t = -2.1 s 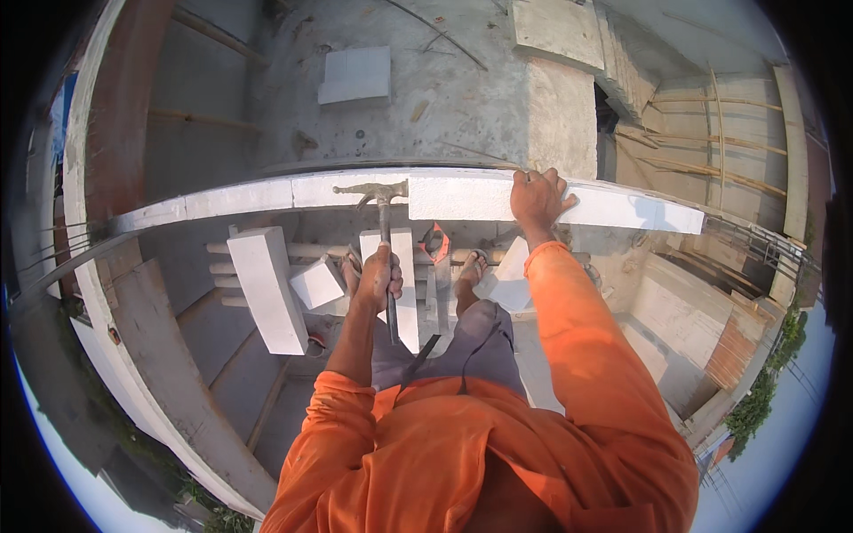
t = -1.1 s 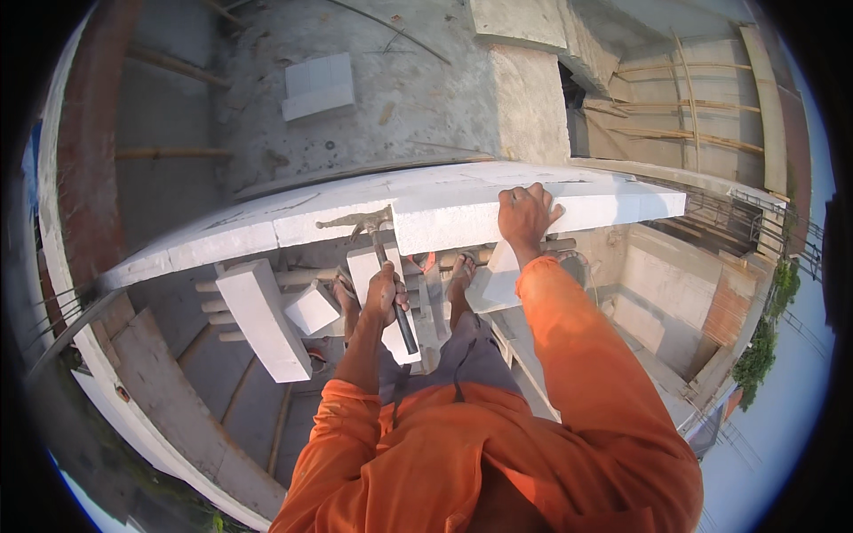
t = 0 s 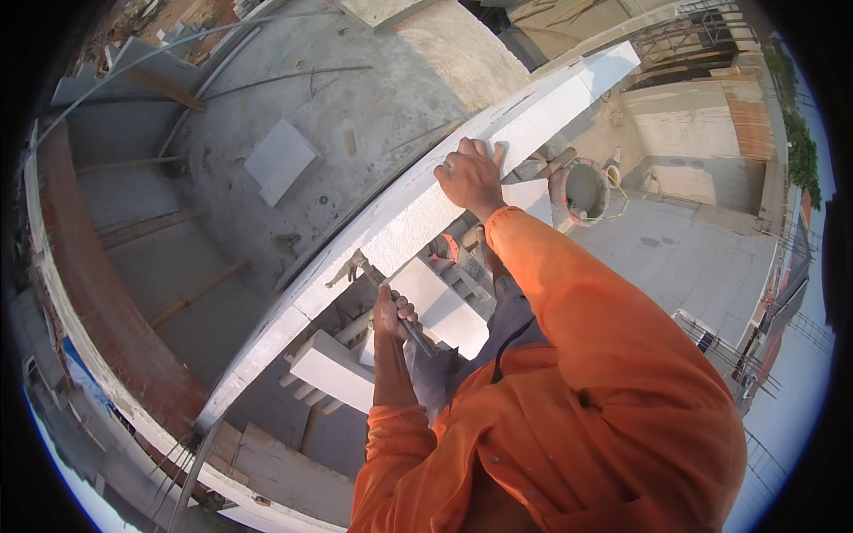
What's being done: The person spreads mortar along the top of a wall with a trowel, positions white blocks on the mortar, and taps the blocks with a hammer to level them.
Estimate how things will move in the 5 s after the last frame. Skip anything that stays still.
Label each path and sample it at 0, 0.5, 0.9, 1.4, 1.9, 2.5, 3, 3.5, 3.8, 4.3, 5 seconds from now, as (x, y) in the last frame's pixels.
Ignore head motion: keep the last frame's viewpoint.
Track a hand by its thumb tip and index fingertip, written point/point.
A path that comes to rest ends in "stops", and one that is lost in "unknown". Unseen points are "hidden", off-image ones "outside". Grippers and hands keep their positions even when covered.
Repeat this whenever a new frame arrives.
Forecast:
claw hammer: (384, 290) (331, 313) (410, 317) (386, 293) (369, 292) (386, 275) (397, 286) (385, 311) (380, 313) (504, 122) (521, 74)
left hand: (378, 287)/(392, 297) (354, 344)/(345, 351) (391, 342)/(378, 337) (381, 320)/(364, 315) (374, 333)/(374, 340) (385, 304)/(378, 315) (396, 310)/(401, 328) (373, 314)/(398, 320) (376, 313)/(398, 322) (522, 164)/(473, 167) (532, 108)/(498, 103)
right hand: (444, 167)/(453, 166) (440, 169)/(449, 164) (437, 170)/(445, 167) (439, 170)/(446, 172) (437, 171)/(445, 170) (437, 169)/(447, 166) (441, 163)/(450, 161) (438, 168)/(448, 164) (435, 167)/(442, 164) (422, 174)/(425, 174) (416, 176)/(416, 174)

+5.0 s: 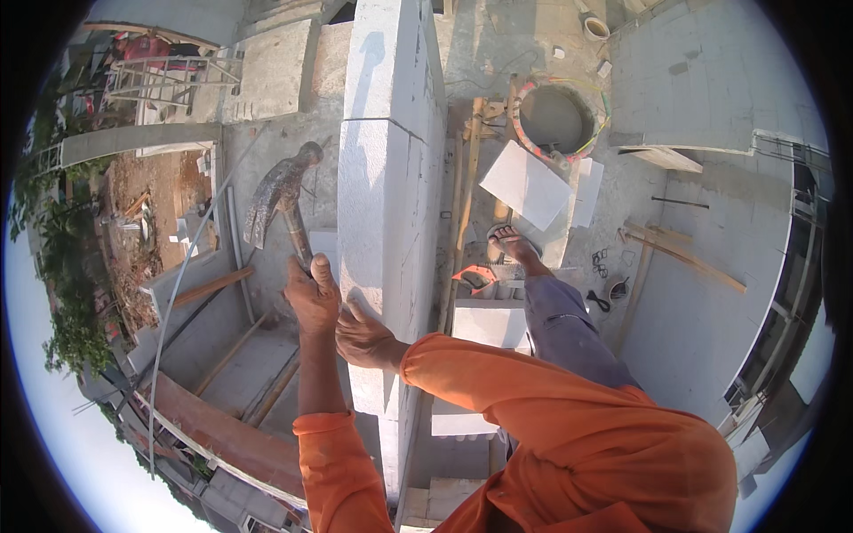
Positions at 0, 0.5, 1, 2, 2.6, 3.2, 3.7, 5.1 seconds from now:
claw hammer: (295, 224) (323, 220) (360, 424) (383, 390) (502, 417) (537, 452) (502, 481) (501, 500)
left hand: (329, 249)/(314, 265) (333, 251)/(312, 267) (402, 428)/(411, 432) (411, 391)/(432, 384) (521, 407)/(534, 401) (565, 445)/(570, 441) (530, 468)/(532, 464) (525, 488)/(528, 486)
right hand: (343, 340)/(348, 331) (347, 348)/(347, 335) (342, 340)/(337, 324) (340, 246)/(336, 227) (323, 281)/(301, 266) (350, 370)/(334, 356) (354, 375)/(336, 361) (507, 404)/(505, 387)

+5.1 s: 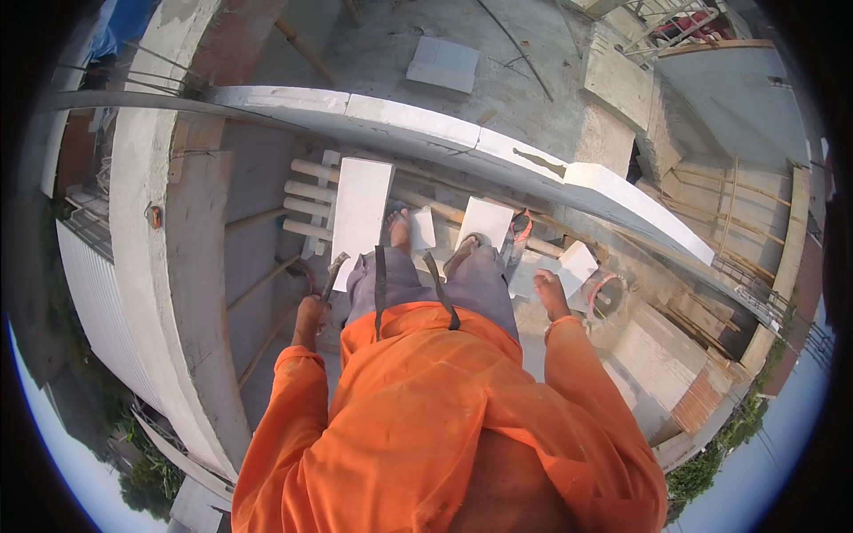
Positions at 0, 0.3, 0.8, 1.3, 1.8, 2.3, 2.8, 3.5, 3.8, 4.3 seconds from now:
claw hammer: (328, 284) (318, 273) (339, 298) (297, 306) (240, 247) (152, 195) (161, 189) stops
left hand: (327, 309)/(324, 311) (316, 300)/(315, 302) (342, 318)/(341, 322) (309, 323)/(311, 327) (256, 272)/(254, 272) (169, 209)/(162, 209) (202, 220)/(197, 219) (276, 237)/(278, 241) (326, 212)/(323, 209) (463, 195)/(455, 190)
right hand: (535, 277)/(535, 271) (524, 268)/(523, 263) (532, 271)/(529, 269) (528, 249)/(523, 247) (484, 241)/(482, 240) (412, 199)/(416, 196) (425, 268)/(429, 266) (495, 321)/(492, 318) (486, 327)/(483, 323) (459, 326)/(454, 328)

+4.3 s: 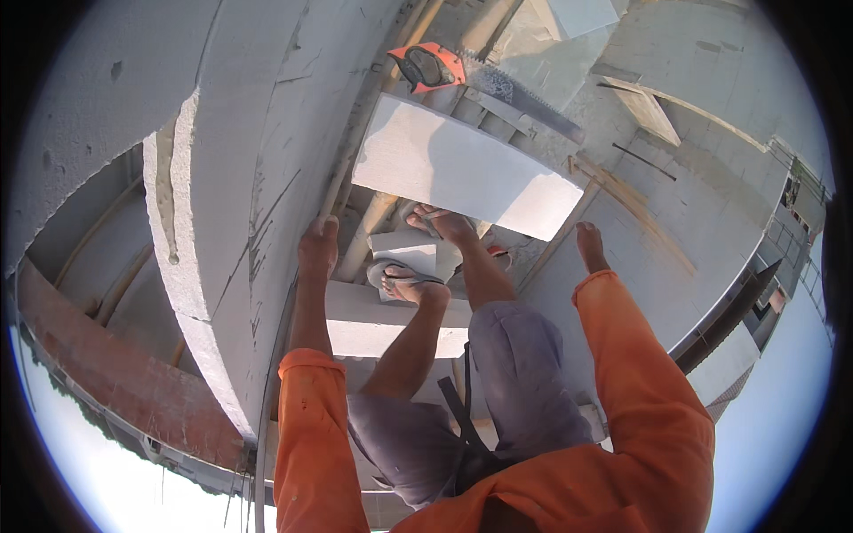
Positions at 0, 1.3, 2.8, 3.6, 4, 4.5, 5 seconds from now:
long white block: (464, 171) (364, 348) (362, 356) (341, 356) stops
left hand: (328, 223)/(326, 221) (338, 427)/(343, 406) (439, 378)/(436, 364) (450, 330)/(458, 319) (506, 344)/(513, 335) (457, 412)/(470, 405) (487, 402)/(469, 377)
right hand: (575, 220)/(575, 222) (392, 139)/(395, 135) (292, 355)/(287, 342) (353, 303)/(338, 293) (506, 223)/(501, 207) (620, 273)/(593, 240) (621, 269)/(600, 237)

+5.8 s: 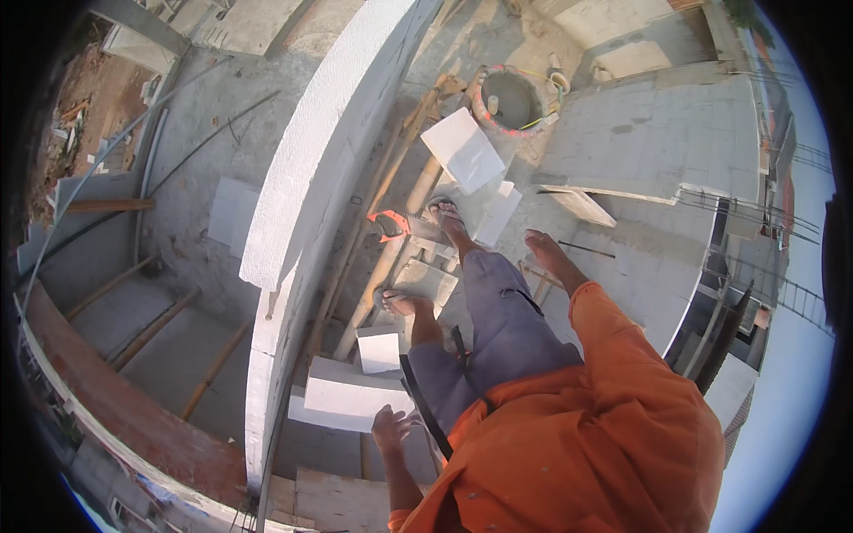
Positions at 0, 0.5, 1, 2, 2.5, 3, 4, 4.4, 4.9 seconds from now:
orange mortar bucket: (509, 100) (509, 100) (507, 100) (471, 185) (397, 298) (393, 310) (403, 301) stops
wooden-handled trowel: (493, 104) (493, 104) (493, 104) (439, 201) (385, 324) (384, 330) (413, 321) (415, 319) (416, 312)
left hand: (391, 410)/(396, 409) (423, 417)/(427, 421) (412, 397)/(413, 402) (466, 359)/(466, 357) (430, 369)/(430, 366) (399, 343)/(388, 345) (433, 337)/(435, 338) (429, 334)/(423, 339) (428, 326)/(423, 330)
right hand: (526, 240)/(524, 236) (557, 123)/(566, 122) (541, 95)/(538, 100) (518, 178)/(520, 179) (429, 292)/(431, 291) (418, 298)/(425, 299) (442, 292)/(444, 282) (445, 295)/(447, 288) (427, 269)/(421, 262)

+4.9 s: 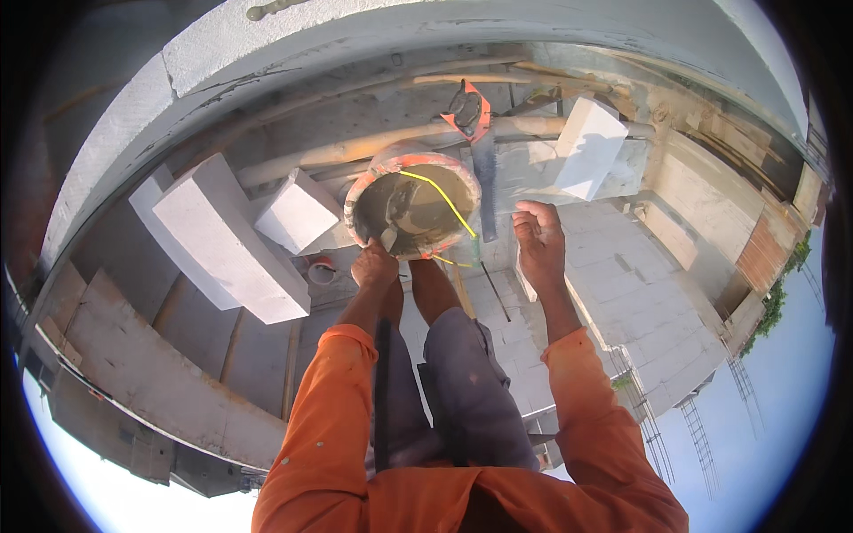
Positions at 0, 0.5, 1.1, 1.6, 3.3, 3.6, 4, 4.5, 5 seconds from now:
wooden-handled trowel: (392, 224) (408, 234) (347, 212) (296, 25) (139, 140) (145, 132) (130, 149) (132, 190) (379, 199)
left hand: (390, 253)/(376, 249) (383, 277)/(378, 262) (291, 290)/(289, 261) (210, 110)/(193, 88) (111, 226)/(110, 215) (105, 222)/(103, 214) (92, 224)/(91, 211) (120, 249)/(115, 230) (363, 245)/(354, 230)

